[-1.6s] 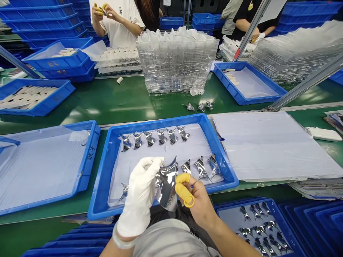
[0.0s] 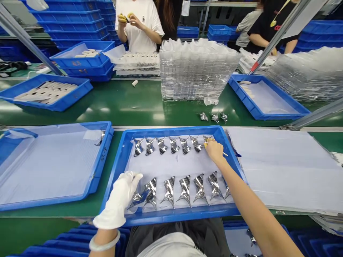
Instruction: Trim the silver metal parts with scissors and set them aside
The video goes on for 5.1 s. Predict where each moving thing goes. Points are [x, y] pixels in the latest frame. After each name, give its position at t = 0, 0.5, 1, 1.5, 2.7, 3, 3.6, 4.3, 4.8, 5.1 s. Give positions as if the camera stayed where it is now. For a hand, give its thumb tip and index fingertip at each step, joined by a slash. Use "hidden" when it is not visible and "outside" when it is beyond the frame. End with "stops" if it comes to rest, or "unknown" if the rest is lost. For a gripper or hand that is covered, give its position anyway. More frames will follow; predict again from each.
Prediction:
curved silver metal part: [139, 198] [141, 192] [145, 187] [192, 184] [189, 204] [187, 214] [188, 225] [183, 217] [183, 218] [187, 220]
thin blue-tipped trimming tool: [224, 153] [193, 173] [194, 222] [212, 205] [204, 238] [205, 207] hidden hidden hidden hidden
right hand: [204, 144]/[207, 142] [194, 173]/[187, 173] [173, 191]/[174, 208] [193, 195]/[200, 209] [196, 218]/[184, 208] [202, 213]/[192, 192] [194, 219]/[177, 221] [188, 214]/[174, 223] [190, 214]/[174, 211] [193, 211]/[183, 201]

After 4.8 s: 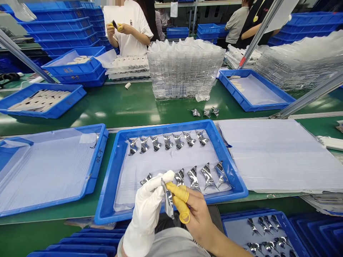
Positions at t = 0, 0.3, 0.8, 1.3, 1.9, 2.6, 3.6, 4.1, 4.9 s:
curved silver metal part: [168, 199] [169, 199] [169, 190] [175, 188] [168, 195] [172, 195] [188, 184] [235, 124] [230, 128]
curved silver metal part: [146, 179] [146, 179] [146, 179] [146, 179] [146, 179] [146, 179] [146, 179] [146, 179] [146, 187]
thin blue-tipped trimming tool: hidden hidden hidden hidden [195, 205] [196, 198] [208, 195] [253, 141] hidden
left hand: [163, 184]/[166, 174] [163, 186]/[163, 176] [162, 179]/[161, 169] [167, 198]/[171, 188] [154, 172]/[157, 173] [166, 172]/[163, 166] [176, 167]/[171, 164] unknown
right hand: [175, 197]/[160, 195] [179, 194]/[169, 185] [179, 204]/[168, 202] [178, 192]/[178, 205] [174, 200]/[179, 213] [180, 194]/[180, 201] [196, 182]/[197, 189] [230, 129]/[233, 128] [195, 158]/[195, 163]

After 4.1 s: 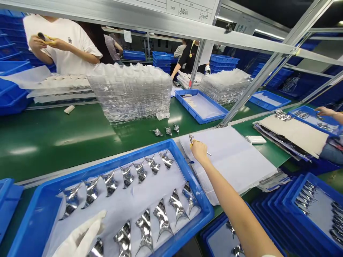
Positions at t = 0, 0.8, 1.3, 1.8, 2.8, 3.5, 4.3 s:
curved silver metal part: [97, 248] outside [89, 256] [115, 238] outside outside outside
thin blue-tipped trimming tool: [207, 153] hidden hidden [144, 244] outside hidden hidden
right hand: [188, 144]/[191, 143] [155, 192]/[157, 198] [111, 245]/outside outside outside outside outside

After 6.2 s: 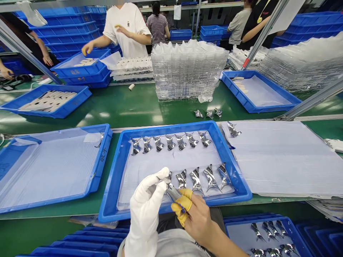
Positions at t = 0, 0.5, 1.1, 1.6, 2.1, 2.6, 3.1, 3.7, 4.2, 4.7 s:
thin blue-tipped trimming tool: [183, 211] [187, 215] [190, 215] [192, 209] [195, 203] [196, 199] [192, 190] [196, 193] [195, 189] [197, 194]
left hand: [162, 181]/[162, 173] [151, 175]/[162, 172] [164, 178]/[159, 169] [167, 197]/[169, 193] [161, 170]/[159, 170] [163, 170]/[161, 166] [168, 168]/[164, 166] [168, 166]/[165, 161] [175, 186]/[176, 171] [168, 170]/[167, 168]
right hand: [178, 204]/[170, 200] [180, 200]/[174, 202] [183, 201]/[177, 206] [182, 194]/[179, 206] [178, 198]/[181, 211] [179, 193]/[183, 204] [181, 187]/[181, 192] [179, 191]/[182, 199] [175, 181]/[183, 193] [181, 188]/[181, 198]

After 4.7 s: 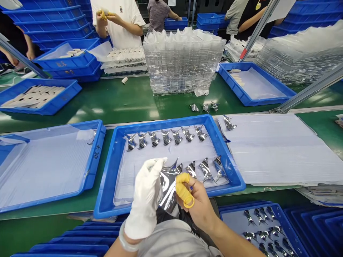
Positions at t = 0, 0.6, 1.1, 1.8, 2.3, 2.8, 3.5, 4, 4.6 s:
curved silver metal part: [168, 187] hidden [146, 165] [129, 168] [126, 171] stops
curved silver metal part: [160, 172] [160, 172] [160, 172] [160, 172] [159, 174] [138, 187] hidden hidden hidden
thin blue-tipped trimming tool: [191, 188] [194, 193] [183, 188] [189, 184] [188, 174] [182, 186] [185, 222] [188, 211] hidden
left hand: [162, 164]/[162, 163] [162, 172]/[160, 173] [153, 163]/[156, 163] [139, 159]/[136, 158] [159, 182]/[161, 184] [149, 162]/[154, 162] [153, 178]/[151, 169] [150, 179]/[153, 174] [150, 185]/[156, 180]
right hand: [175, 182]/[176, 192] [177, 189]/[176, 197] [172, 176]/[169, 184] [181, 167]/[177, 175] [177, 173]/[173, 175] [168, 183]/[167, 191] [183, 200]/[167, 195] [177, 197]/[165, 188] [173, 198]/[169, 213]

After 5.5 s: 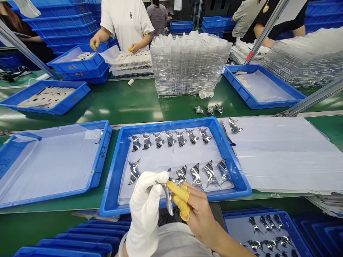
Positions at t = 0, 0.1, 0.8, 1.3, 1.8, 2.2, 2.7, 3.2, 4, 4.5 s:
curved silver metal part: [168, 198] [167, 198] [172, 198] [171, 200] [166, 204] [164, 207] [164, 205] [166, 187] [172, 182] [168, 189]
left hand: [158, 184]/[161, 178] [157, 183]/[161, 178] [163, 184]/[167, 179] [162, 184]/[167, 179] [163, 183]/[171, 184] [166, 184]/[172, 191] [168, 183]/[174, 191] [166, 172]/[169, 172] [163, 184]/[165, 177] [159, 170]/[159, 169]
right hand: [176, 195]/[171, 214] [176, 196]/[168, 212] [181, 191]/[171, 200] [183, 192]/[174, 203] [183, 191]/[172, 197] [181, 196]/[175, 199] [175, 193]/[181, 200] [178, 183]/[175, 189] [179, 187]/[179, 198] [179, 195]/[178, 200]

